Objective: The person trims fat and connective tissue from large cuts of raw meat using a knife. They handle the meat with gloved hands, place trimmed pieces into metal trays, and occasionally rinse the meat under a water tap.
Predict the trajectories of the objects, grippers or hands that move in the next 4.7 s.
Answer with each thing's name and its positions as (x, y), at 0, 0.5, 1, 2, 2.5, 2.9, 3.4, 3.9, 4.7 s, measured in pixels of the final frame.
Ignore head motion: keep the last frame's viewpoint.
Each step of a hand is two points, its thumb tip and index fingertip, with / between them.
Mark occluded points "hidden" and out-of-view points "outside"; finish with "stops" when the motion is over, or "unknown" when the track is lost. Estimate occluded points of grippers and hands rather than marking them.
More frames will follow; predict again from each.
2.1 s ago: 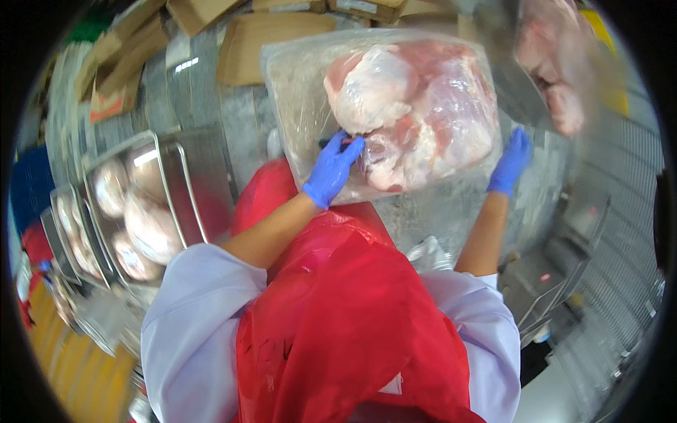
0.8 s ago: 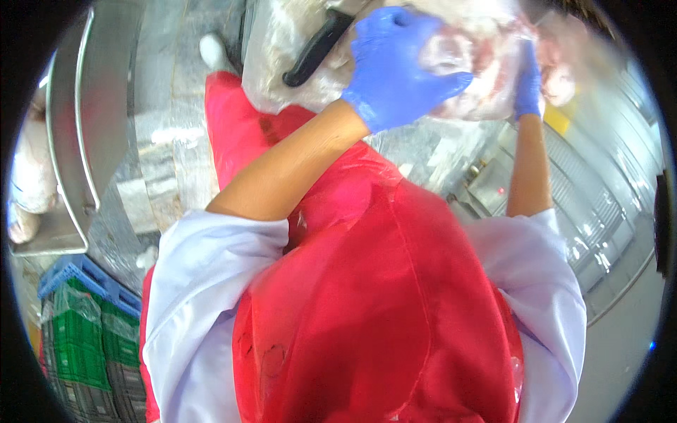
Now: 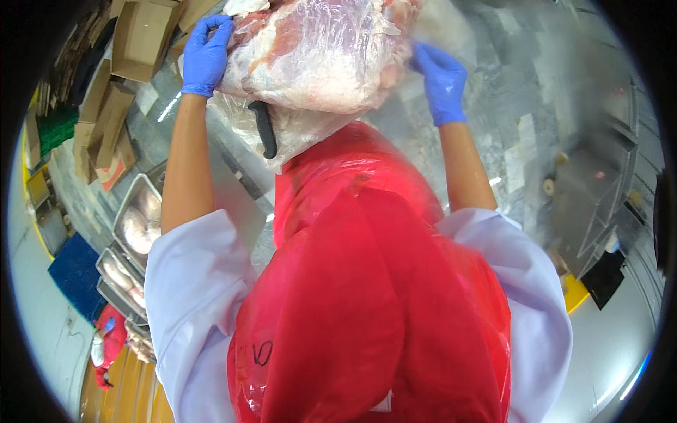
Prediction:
large raw meat cut: (315, 51) (332, 51) (328, 37) (311, 46) (313, 50) (312, 54) (312, 54) (307, 49) (312, 43)
left hand: (228, 26)/(227, 21) (250, 19)/(230, 14) (277, 25)/(285, 4) outside outside outside outside outside (282, 134)/(261, 133)
right hand: (417, 48)/(415, 44) (440, 49)/(437, 45) (398, 25)/(412, 2) (370, 4)/outside (378, 5)/outside (381, 3)/outside (380, 5)/outside (378, 2)/outside outside

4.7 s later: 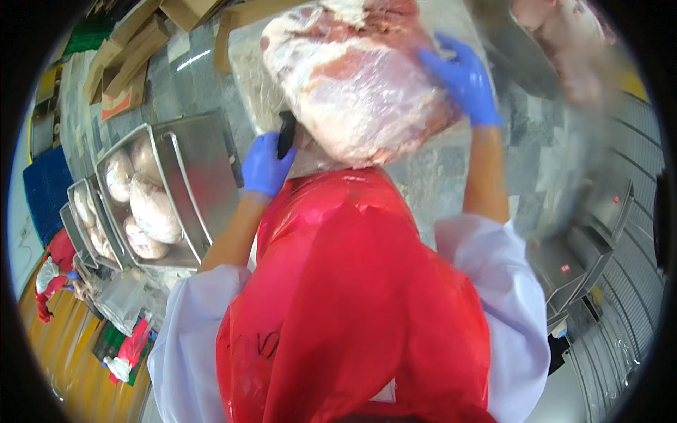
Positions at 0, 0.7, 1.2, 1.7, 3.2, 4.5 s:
large raw meat cut: (360, 80) (370, 64) (373, 53) (376, 62) (360, 86) (361, 85)
black-handled butcher knife: (288, 123) (215, 111) (200, 204) (181, 193) outside hidden
left hand: (295, 148)/(276, 139) (211, 128)/(208, 133) (209, 229)/(214, 229) (188, 223)/(195, 224) (262, 0)/outside (217, 15)/outside
right hand: (426, 51)/(439, 45) (413, 17)/(434, 31) (417, 13)/(433, 23) (420, 15)/(431, 23) (405, 11)/outside (371, 2)/outside

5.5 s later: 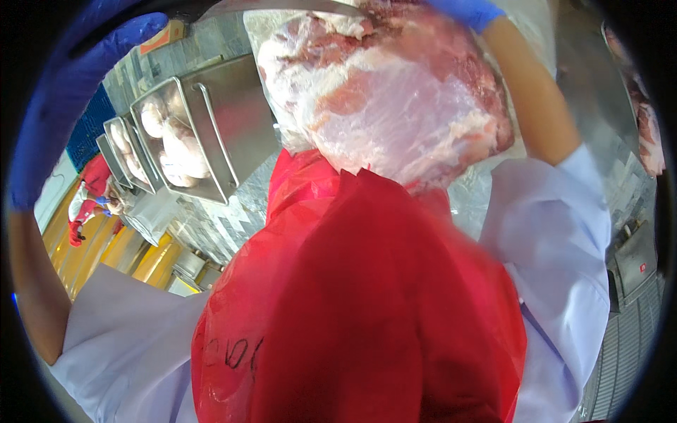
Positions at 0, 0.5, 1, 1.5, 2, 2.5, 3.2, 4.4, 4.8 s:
black-handled butcher knife: (227, 8) (259, 89) (289, 93) (268, 74) (290, 70) (299, 50) (297, 44) (299, 60) (326, 29)
left hand: (120, 93)/(140, 38) (172, 185)/(198, 129) (266, 163)/(263, 118) (225, 140)/(230, 96) (252, 136)/(258, 92) (239, 104)/(252, 67) (254, 86)/(265, 58) (256, 118)/(260, 84) (290, 66)/(302, 35)

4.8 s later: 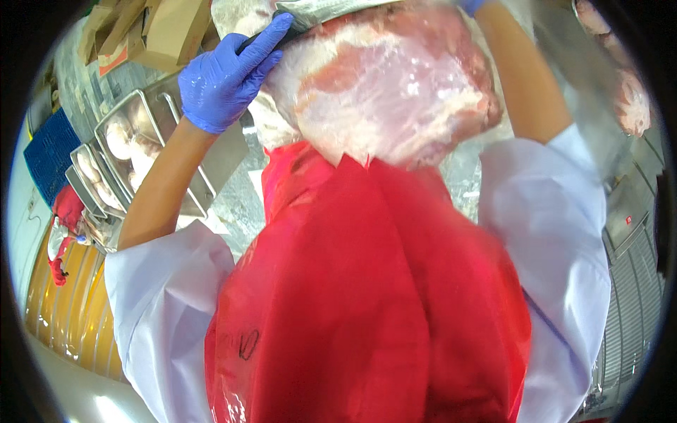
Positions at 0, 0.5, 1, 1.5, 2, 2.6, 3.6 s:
large raw meat cut: (383, 76) (384, 77) (376, 78) (379, 67) stops
black-handled butcher knife: (309, 16) (265, 48) (300, 56) (292, 27) (294, 16) (296, 8) (315, 57)
left hand: (270, 57)/(284, 23) (193, 128)/(211, 74) (259, 127)/(263, 84) (230, 82)/(245, 47) (219, 95)/(235, 43) (211, 54)/(236, 16) (279, 118)/(290, 84)

